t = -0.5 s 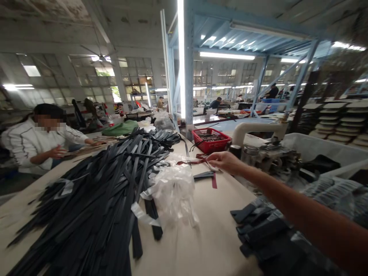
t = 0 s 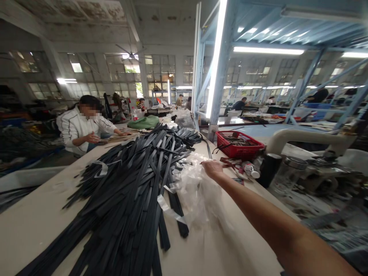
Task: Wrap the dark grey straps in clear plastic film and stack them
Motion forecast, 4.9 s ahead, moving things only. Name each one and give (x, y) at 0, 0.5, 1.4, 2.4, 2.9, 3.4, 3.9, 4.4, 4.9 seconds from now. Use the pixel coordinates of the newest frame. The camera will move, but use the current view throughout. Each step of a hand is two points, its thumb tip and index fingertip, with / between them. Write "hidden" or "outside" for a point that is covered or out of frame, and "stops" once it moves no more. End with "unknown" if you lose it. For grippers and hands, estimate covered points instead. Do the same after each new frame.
clear plastic film sleeve: hidden (177, 164) (164, 214) (115, 267) outside hidden hidden outside outside
dark grey strap: hidden hidden hidden hidden (126, 191) (92, 218) outside outside outside
right hand: (199, 166)/(201, 162) (185, 150)/(174, 152) (170, 164)/(164, 166) (91, 180)/(80, 186) (132, 190)/(128, 186) (101, 213)/(98, 214) outside outside outside

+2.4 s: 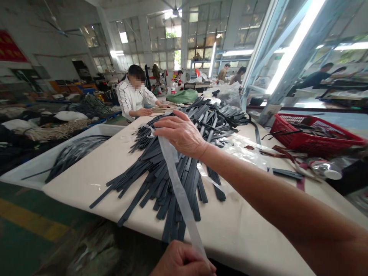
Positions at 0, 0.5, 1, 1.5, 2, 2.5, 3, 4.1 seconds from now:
clear plastic film sleeve: (181, 195) (106, 233) (35, 269) (62, 257) (74, 247) (77, 243) (75, 247) (89, 242)
dark grey strap: hidden (173, 152) (154, 163) (124, 225) (125, 220) (127, 218) (129, 214) (133, 213)
right hand: (162, 133)/(154, 136) (178, 153)/(175, 149) (159, 162)/(156, 162) (127, 224)/(130, 227) (126, 219)/(129, 226) (129, 217)/(135, 222) (130, 213)/(138, 219) (132, 210)/(138, 219)

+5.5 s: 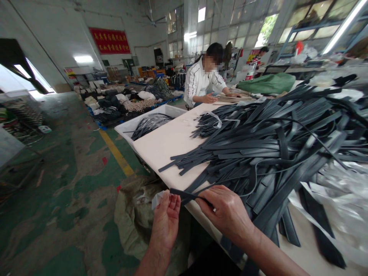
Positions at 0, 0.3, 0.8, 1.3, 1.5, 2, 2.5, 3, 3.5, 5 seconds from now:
clear plastic film sleeve: (156, 200) (157, 201) (160, 199) (161, 197) (160, 198) (158, 198) (157, 199) (160, 196) (161, 195) (167, 192)
dark grey strap: (195, 197) (196, 197) (200, 196) (203, 198) (201, 199) (199, 198) (199, 199) (199, 205) (206, 196) (205, 205)
left hand: (167, 193)/(166, 194) (168, 192)/(167, 196) (168, 193)/(167, 197) (170, 192)/(169, 195) (169, 191)/(169, 193) (171, 190)/(170, 192) (171, 191)/(171, 194) (170, 192)/(170, 193) (173, 192)/(173, 193) (175, 193)/(176, 194)
right hand: (201, 196)/(202, 206) (201, 196)/(200, 203) (205, 196)/(203, 203) (207, 198)/(205, 204) (206, 198)/(204, 205) (204, 196)/(203, 205) (204, 198)/(203, 207) (203, 202)/(204, 213) (211, 196)/(210, 203) (212, 202)/(212, 213)

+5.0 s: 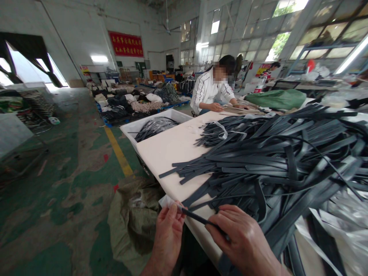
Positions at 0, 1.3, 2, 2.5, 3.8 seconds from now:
clear plastic film sleeve: (166, 202) hidden (145, 196) (141, 214) (173, 217)
dark grey strap: (205, 222) (194, 206) (183, 219) (180, 212) (185, 226)
right hand: (213, 220)/(212, 232) (207, 202)/(209, 206) (197, 218)/(203, 229) (195, 231)/(201, 245) (199, 238)/(206, 258)

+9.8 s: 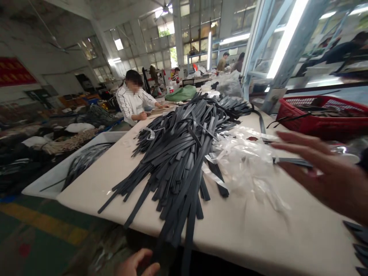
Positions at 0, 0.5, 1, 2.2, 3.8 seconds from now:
dark grey strap: hidden (195, 194) (216, 168) (207, 148) (179, 168)
clear plastic film sleeve: hidden hidden hidden (156, 176) (149, 178)
right hand: (259, 165)/(251, 154) (172, 233)/(165, 227) (236, 148)/(223, 144) (206, 158)/(199, 162) (185, 181)/(180, 188)

